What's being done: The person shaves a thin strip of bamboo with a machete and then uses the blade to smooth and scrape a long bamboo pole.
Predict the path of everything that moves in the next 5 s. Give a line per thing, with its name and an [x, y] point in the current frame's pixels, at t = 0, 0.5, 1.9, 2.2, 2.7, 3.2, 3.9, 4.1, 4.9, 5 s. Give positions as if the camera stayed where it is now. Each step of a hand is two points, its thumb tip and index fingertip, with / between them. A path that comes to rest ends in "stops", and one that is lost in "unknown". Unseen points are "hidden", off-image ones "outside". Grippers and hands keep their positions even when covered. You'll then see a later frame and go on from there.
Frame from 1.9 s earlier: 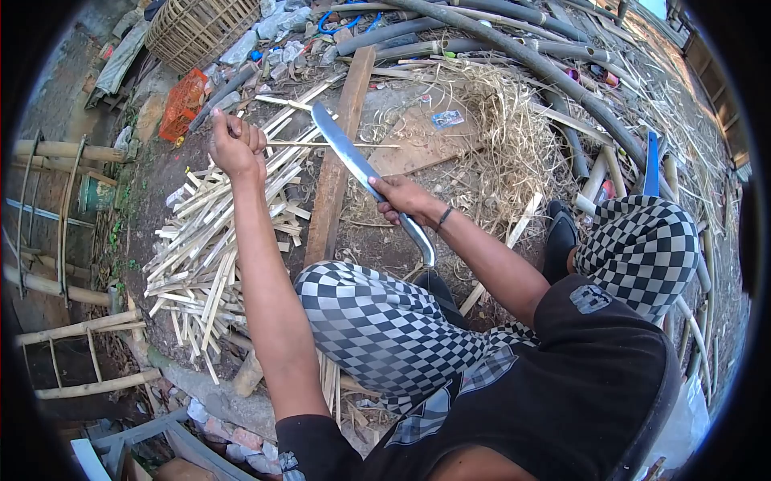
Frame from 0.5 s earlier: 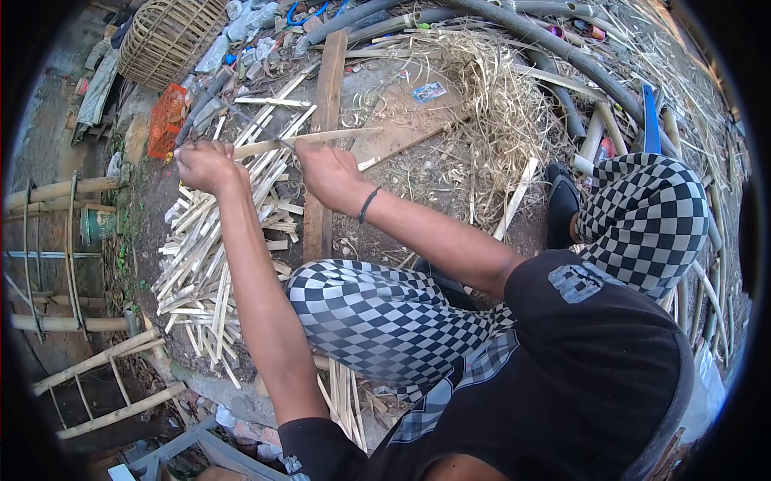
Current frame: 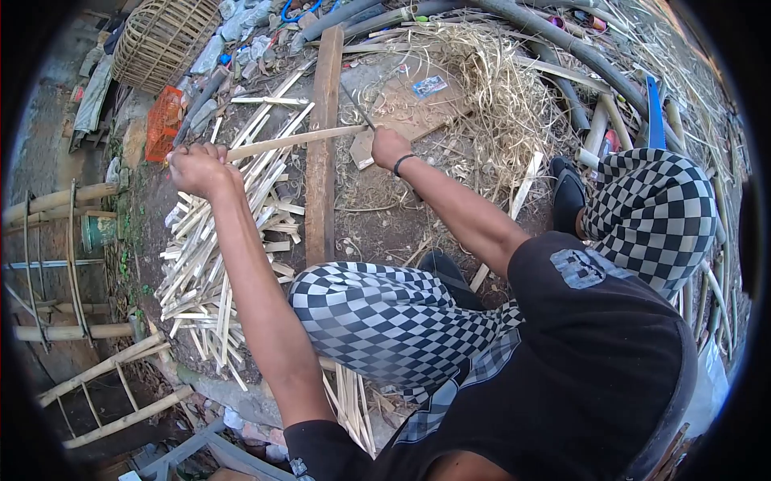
machete: [365, 117] [403, 143] [301, 142] [303, 141] [338, 127] [364, 138] [402, 140] [411, 148] [315, 144] [300, 145]
thin bamboo strip: [287, 141] [278, 128] [290, 135] [288, 135] [287, 139] [288, 141] [283, 124] [285, 124] [291, 139] [299, 137]
left hand: [173, 146]/[186, 145] [171, 126]/[188, 122] [167, 139]/[198, 146] [167, 143]/[196, 152] [167, 150]/[191, 154] [164, 151]/[192, 159] [172, 114]/[197, 108] [181, 102]/[209, 99] [168, 107]/[211, 113] [171, 107]/[216, 116]
right hand: [376, 136]/[376, 132] [415, 161]/[417, 154] [319, 170]/[311, 155] [328, 158]/[321, 150] [358, 146]/[355, 136] [383, 151]/[380, 145] [419, 158]/[420, 151] [421, 163]/[424, 158] [329, 165]/[332, 152] [325, 169]/[328, 156]

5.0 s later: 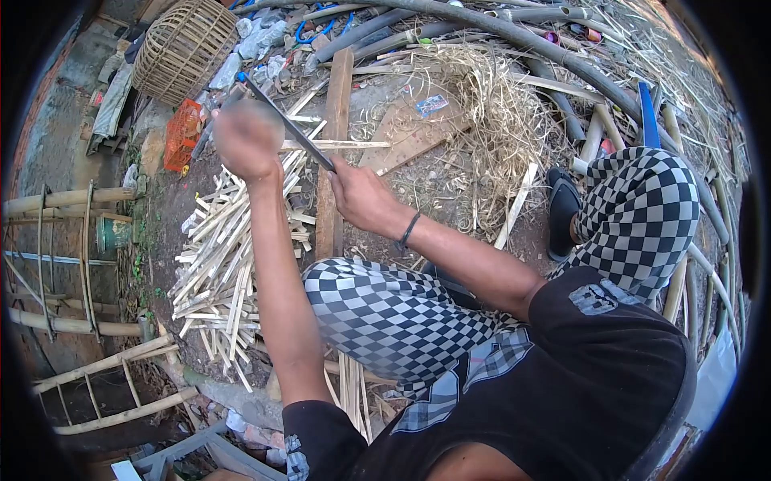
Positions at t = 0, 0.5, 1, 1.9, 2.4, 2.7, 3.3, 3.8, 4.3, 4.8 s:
machete: [316, 153] [326, 147] [314, 145] [357, 152] [342, 152] [351, 148] [380, 150] [402, 161] [441, 22] outside
thin bamboo strip: [316, 144] [307, 147] [309, 143] [310, 152] [310, 146] [308, 151] [302, 150] [296, 156] [349, 75] outside
left hand: [210, 112]/[247, 123] [192, 124]/[229, 133] [193, 128]/[230, 133] [185, 145]/[221, 146] [186, 138]/[220, 141] [186, 149]/[218, 153] [185, 148]/[218, 150] [184, 153]/[216, 154] [200, 157]/[213, 154] [427, 44]/[440, 55]
right hand: [337, 174]/[339, 163] [340, 168]/[341, 161] [339, 172]/[337, 163] [374, 173]/[373, 167] [363, 167]/[360, 158] [370, 167]/[368, 159] [392, 164]/[391, 158] [401, 164]/[407, 167] [427, 13]/[416, 22] outside

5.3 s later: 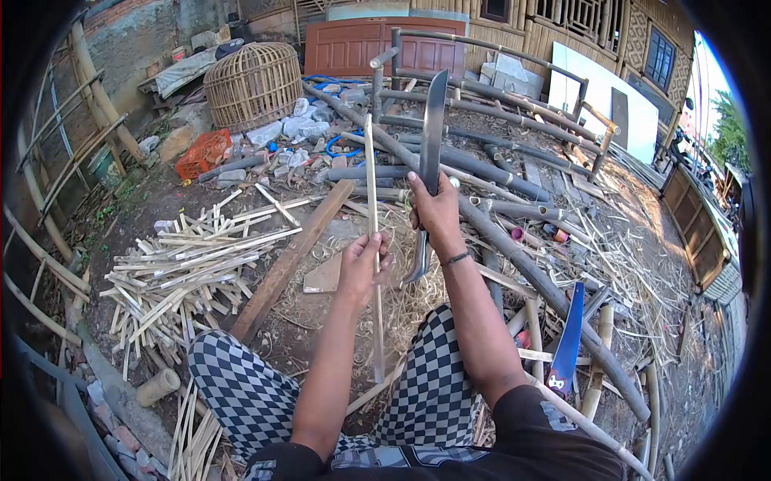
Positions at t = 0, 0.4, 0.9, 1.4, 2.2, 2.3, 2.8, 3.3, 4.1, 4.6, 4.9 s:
machete: [428, 168] [363, 208] [350, 224] [377, 214] [319, 297] [321, 302] [322, 283] [331, 262] [332, 119] [375, 167] [364, 175]
thin bamboo strip: [373, 234] [344, 271] [344, 290] [351, 273] [314, 277] [315, 280] [313, 281] [331, 275] [337, 264] [344, 240] [340, 232]
left hand: [377, 231]/[387, 233] [341, 265]/[362, 262] [340, 283]/[362, 282] [345, 299]/[356, 308] [317, 292]/[327, 299] [321, 292]/[329, 301] [316, 293]/[327, 305] [329, 291]/[341, 305] [332, 299]/[345, 311] [337, 293]/[343, 304] [333, 271]/[333, 257]
right hand: [411, 171]/[417, 177] [343, 205]/[355, 216] [333, 227]/[344, 234] [362, 206]/[367, 216] [342, 294]/[347, 291] [342, 293]/[348, 289] [339, 279]/[348, 277] [347, 256]/[355, 254] [353, 145]/[370, 154] [348, 172]/[346, 189] [327, 200]/[332, 213]

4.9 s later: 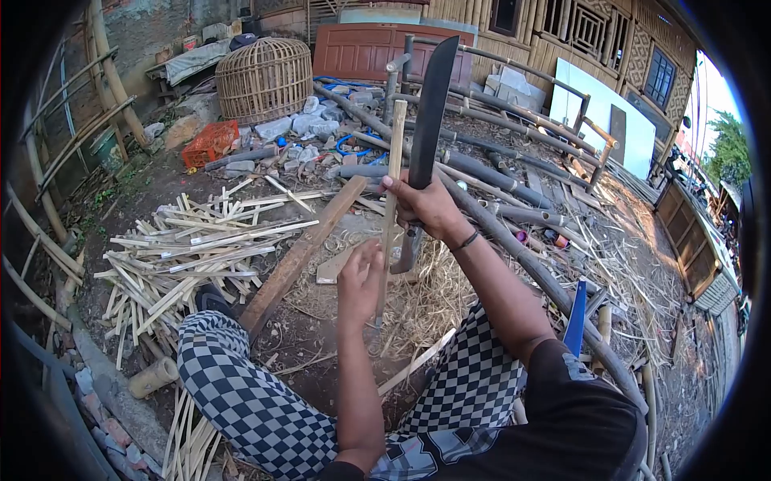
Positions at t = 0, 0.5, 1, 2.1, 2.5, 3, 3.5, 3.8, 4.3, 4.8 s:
machete: [423, 156] [385, 177] [375, 203] [384, 214] [454, 184] [449, 190] [379, 223] [363, 236] [351, 263] [308, 290]
thin bamboo strip: [390, 210] [364, 222] [337, 257] [380, 229] [442, 205] [424, 211] [379, 239] [369, 256] [343, 276] [342, 285]
flat wooden board with sticker: [349, 265] [349, 265] [349, 265] [349, 265] [374, 264] [370, 278] [368, 295] stops
left hand: [379, 249]/[374, 238] [365, 169]/[360, 164] [330, 210]/[319, 192] [357, 194]/[335, 163] [345, 281]/[332, 254] [337, 315]/[316, 280] [373, 172]/[358, 146] [366, 180]/[381, 190] [293, 241]/[306, 251] [241, 273]/[272, 288]
right hand: [386, 176]/[386, 190] [355, 205]/[369, 212] [363, 203]/[363, 208] [370, 221]/[377, 228] [439, 192]/[441, 201] [437, 190]/[436, 202] [370, 227]/[379, 231] [347, 243]/[362, 240] [359, 273]/[358, 263] [337, 332]/[338, 311]

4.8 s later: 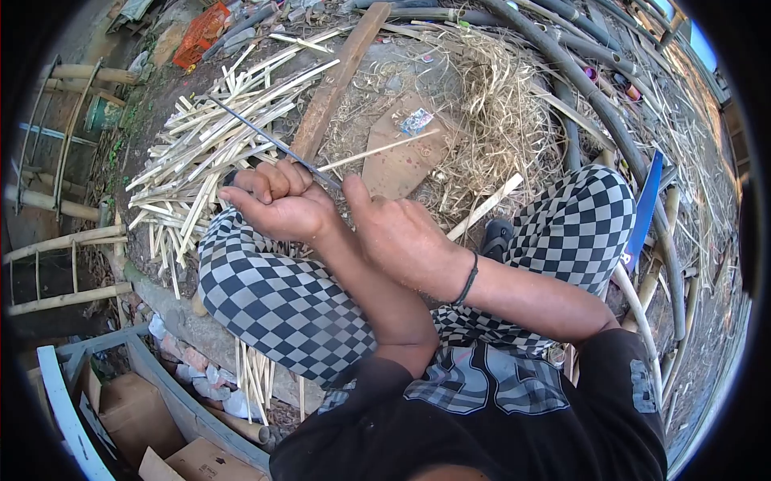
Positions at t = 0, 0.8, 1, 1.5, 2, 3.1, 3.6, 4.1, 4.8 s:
machete: [316, 172] [306, 197] [316, 184] [316, 200] [357, 190] [320, 170] [340, 158] [317, 169] [311, 164]
thin bamboo strip: [361, 155] [349, 185] [367, 163] [328, 192] [348, 188] [356, 161] [364, 158] [362, 160] [358, 153]
left hand: [212, 194]/[262, 191] [195, 192]/[224, 170] [217, 181]/[242, 169] [211, 200]/[197, 169] [222, 163]/[221, 138] [208, 154]/[221, 135] [223, 164]/[247, 152] [212, 171]/[254, 185] [215, 167]/[247, 175]
right hand: [367, 221]/[363, 192] [362, 246]/[364, 223] [365, 237]/[369, 211] [378, 248]/[376, 224] [406, 244]/[400, 211] [374, 223]/[374, 194] [386, 210]/[389, 185] [366, 214]/[371, 191] [356, 209]/[358, 183]

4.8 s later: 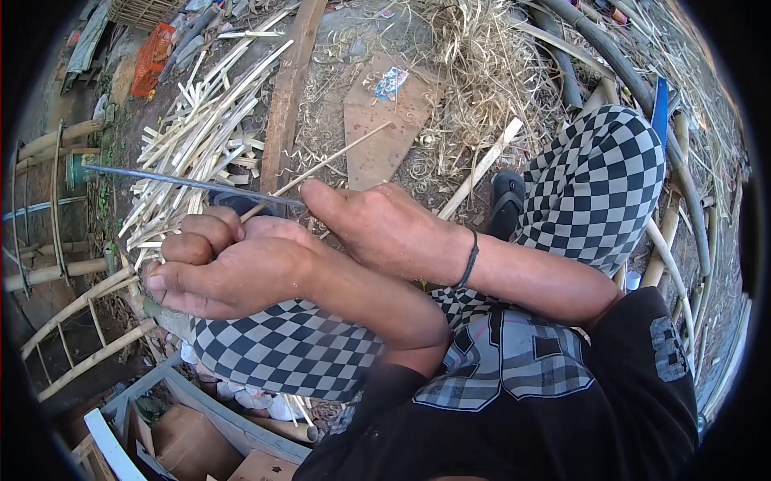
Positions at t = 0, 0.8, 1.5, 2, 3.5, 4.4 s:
machete: [259, 196] [285, 185] [310, 158] [317, 156] [381, 161] [359, 143]
thin bamboo strip: [304, 176] [311, 193] [306, 193] [303, 195] [301, 178] [229, 239]
left hand: [144, 270]/[180, 260] [146, 276]/[160, 251] [140, 281]/[168, 267] [145, 279]/[154, 262] [112, 157]/[121, 141] [103, 245]/[117, 229]
right hand: [329, 233]/[322, 201] [362, 211]/[339, 186] [370, 190]/[350, 160] [376, 180]/[364, 163] [395, 189]/[404, 180] [392, 182]/[400, 175]

